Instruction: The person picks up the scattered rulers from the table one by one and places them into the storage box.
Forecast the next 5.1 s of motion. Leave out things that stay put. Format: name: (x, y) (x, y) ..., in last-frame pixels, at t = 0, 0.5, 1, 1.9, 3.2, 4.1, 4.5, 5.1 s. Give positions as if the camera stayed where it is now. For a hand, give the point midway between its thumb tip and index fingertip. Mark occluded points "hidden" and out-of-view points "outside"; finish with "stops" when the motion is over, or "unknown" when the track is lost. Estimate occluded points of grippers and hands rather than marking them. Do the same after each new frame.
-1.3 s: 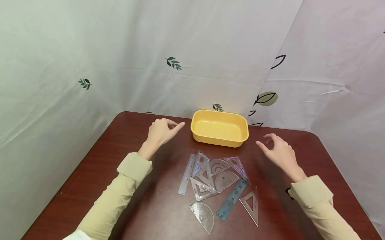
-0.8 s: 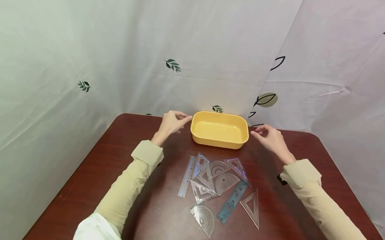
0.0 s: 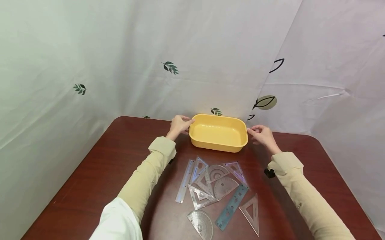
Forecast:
yellow plastic storage box: (218, 133) (218, 133) (220, 135) (219, 140) stops
left hand: (189, 120) (190, 124) (190, 126) (189, 131) stops
right hand: (248, 130) (245, 130) (246, 133) (247, 137) (255, 147) (254, 186) (255, 197) (254, 204)

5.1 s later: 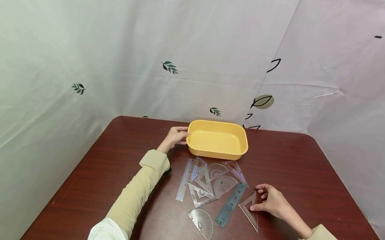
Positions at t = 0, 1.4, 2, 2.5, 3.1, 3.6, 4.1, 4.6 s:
clear set square: (250, 209) (256, 205) (245, 173) (232, 150) (222, 140) (218, 141) (214, 143) (213, 143)
right hand: (253, 201) (257, 191) (246, 160) (234, 139) (230, 131) (222, 135) (221, 137) (220, 138)

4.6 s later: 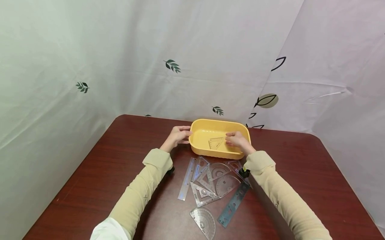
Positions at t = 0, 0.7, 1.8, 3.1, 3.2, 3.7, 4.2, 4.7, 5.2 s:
purple-tinted set square: (236, 169) (236, 169) (236, 169) (241, 171) (241, 170) (241, 171) (245, 173) (249, 171) (243, 154)
right hand: (223, 137) (230, 131) (241, 160) (240, 172) (240, 172) (241, 171) (246, 168) (246, 166) (239, 147)

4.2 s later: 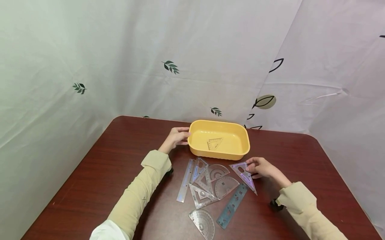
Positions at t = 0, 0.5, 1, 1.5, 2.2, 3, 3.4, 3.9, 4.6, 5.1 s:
purple-tinted set square: (244, 174) (248, 172) (242, 155) (230, 141) (222, 137) (219, 144) stops
right hand: (245, 169) (245, 167) (238, 148) (228, 132) (221, 130) (219, 142) (219, 140) (217, 144) (207, 164) (204, 173)

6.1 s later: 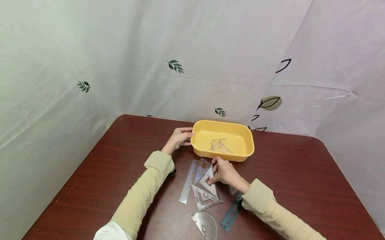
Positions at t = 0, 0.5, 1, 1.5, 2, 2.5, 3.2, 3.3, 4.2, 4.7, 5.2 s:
clear frosted set square: (209, 181) (209, 182) (215, 174) (219, 155) (222, 144) (222, 141) (221, 146) stops
right hand: (208, 177) (209, 169) (211, 161) (219, 146) (227, 133) (226, 131) (223, 141) (223, 142) (217, 135) (203, 141) (193, 155)

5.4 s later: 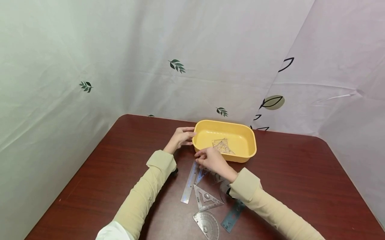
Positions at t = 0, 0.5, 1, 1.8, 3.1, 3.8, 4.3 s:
clear bluish straight ruler: (190, 181) (190, 181) (189, 184) (190, 187) (183, 179) (201, 175) (213, 148)
right hand: (193, 160) (192, 167) (190, 173) (191, 176) (194, 165) (206, 153) (226, 134)

